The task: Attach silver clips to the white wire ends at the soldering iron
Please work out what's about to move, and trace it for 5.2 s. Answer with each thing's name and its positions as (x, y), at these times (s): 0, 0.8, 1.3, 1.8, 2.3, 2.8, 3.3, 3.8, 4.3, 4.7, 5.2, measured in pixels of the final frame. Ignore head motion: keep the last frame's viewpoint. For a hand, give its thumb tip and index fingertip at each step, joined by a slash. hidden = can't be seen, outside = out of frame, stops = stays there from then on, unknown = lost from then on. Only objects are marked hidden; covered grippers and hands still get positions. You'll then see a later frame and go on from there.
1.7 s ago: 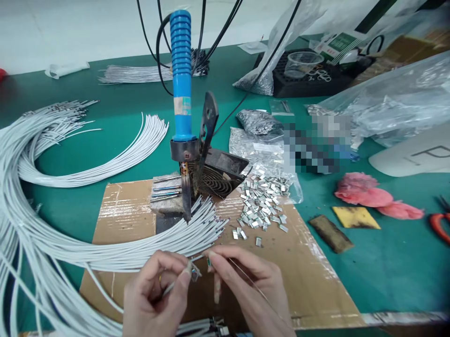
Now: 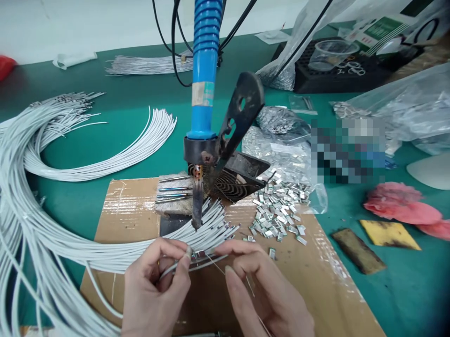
white wire: (169, 269) (173, 258) (172, 258) (172, 254) (172, 251) (171, 243) stops
small silver clip: (200, 254) (199, 239) (199, 238) (200, 235) (200, 233) stops
thin solder wire: (243, 295) (234, 278) (233, 276) (233, 274) (233, 271) (249, 281) (251, 283) stops
left hand: (193, 258)/(186, 267) (191, 243)/(191, 258) (187, 243)/(189, 258) (188, 240)/(189, 252) (188, 237)/(189, 249) (187, 231)/(186, 241) (186, 229)/(188, 239) (188, 230)/(189, 240) (185, 231)/(187, 242) (186, 231)/(187, 241) (192, 231)/(190, 242)
right hand: (232, 265)/(234, 292) (215, 256)/(217, 276) (215, 254)/(216, 274) (215, 250)/(218, 272) (215, 248)/(218, 267) (216, 240)/(218, 260) (215, 240)/(218, 260) (215, 240)/(218, 260) (214, 241)/(216, 259) stops

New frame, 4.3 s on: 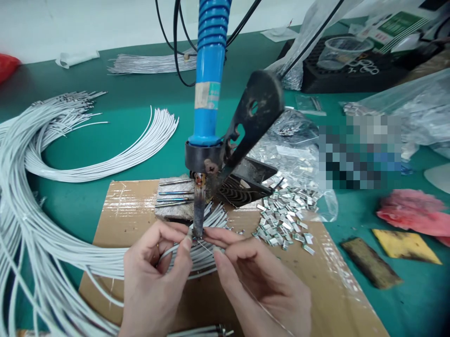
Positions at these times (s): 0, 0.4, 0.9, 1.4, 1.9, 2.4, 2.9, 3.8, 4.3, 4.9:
left hand: (186, 238)/(187, 250) (186, 238)/(187, 250) (193, 239)/(190, 251) (193, 240)/(189, 251) (192, 239)/(188, 250) (192, 238)/(188, 251) (190, 239)/(188, 252) (195, 241)/(190, 254) (190, 239)/(189, 253) (188, 238)/(187, 253)

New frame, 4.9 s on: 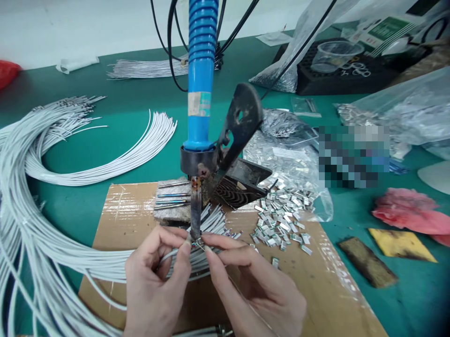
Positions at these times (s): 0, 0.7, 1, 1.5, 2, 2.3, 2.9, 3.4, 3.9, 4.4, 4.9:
thin solder wire: (245, 297) (244, 297) (242, 297) (242, 298) (243, 298) (243, 299) (249, 291) (244, 291) (239, 292) stops
right hand: (209, 253)/(210, 267) (209, 254)/(209, 267) (210, 251)/(209, 266) (209, 253)/(207, 265) (209, 252)/(207, 263) (209, 252)/(206, 262) (256, 247)/(233, 243) (224, 257)/(226, 280) (217, 258)/(219, 277) (215, 257)/(217, 277) (215, 258)/(215, 274)

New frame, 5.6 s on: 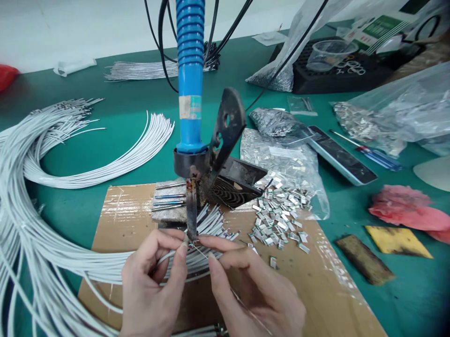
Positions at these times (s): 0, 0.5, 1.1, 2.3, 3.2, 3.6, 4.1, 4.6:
white wire: (167, 256) (168, 256) (167, 255) (166, 257) (168, 261) (176, 306) (181, 332) outside
small silver clip: (195, 242) (196, 242) (196, 240) (196, 242) (196, 245) (204, 277) (209, 299) outside
thin solder wire: (234, 295) (234, 292) (233, 290) (233, 294) (234, 297) (250, 311) outside (322, 328)
left hand: (188, 241)/(183, 255) (190, 240)/(186, 254) (187, 238)/(183, 251) (190, 240)/(184, 251) (189, 243)/(183, 255) (199, 282)/(196, 292) (206, 326)/(193, 324) (189, 330)/(194, 331)
right hand: (211, 257)/(210, 276) (210, 255)/(211, 273) (210, 256)/(211, 273) (209, 256)/(211, 274) (212, 258)/(212, 278) (216, 266)/(217, 294) (220, 288)/(220, 318) (335, 294)/(262, 277)

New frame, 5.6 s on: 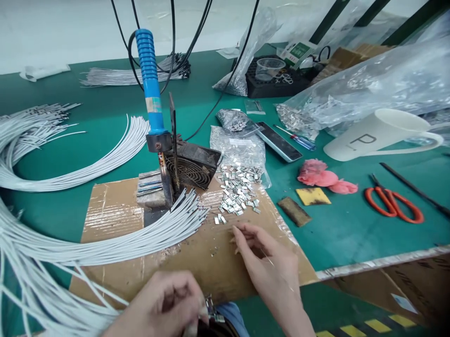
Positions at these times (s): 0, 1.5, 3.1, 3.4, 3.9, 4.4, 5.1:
thin solder wire: (271, 262) (230, 283) (242, 282) (243, 280) (219, 286) (227, 272) (227, 271)
white wire: hidden (179, 303) (185, 283) (192, 273) (181, 291) (185, 281) (187, 280)
right hand: (234, 228)/(232, 227) (197, 267)/(184, 269) (201, 270)/(197, 287) (203, 269)/(201, 284) (192, 262)/(180, 267) (191, 259)/(183, 258) (190, 261)/(182, 259)

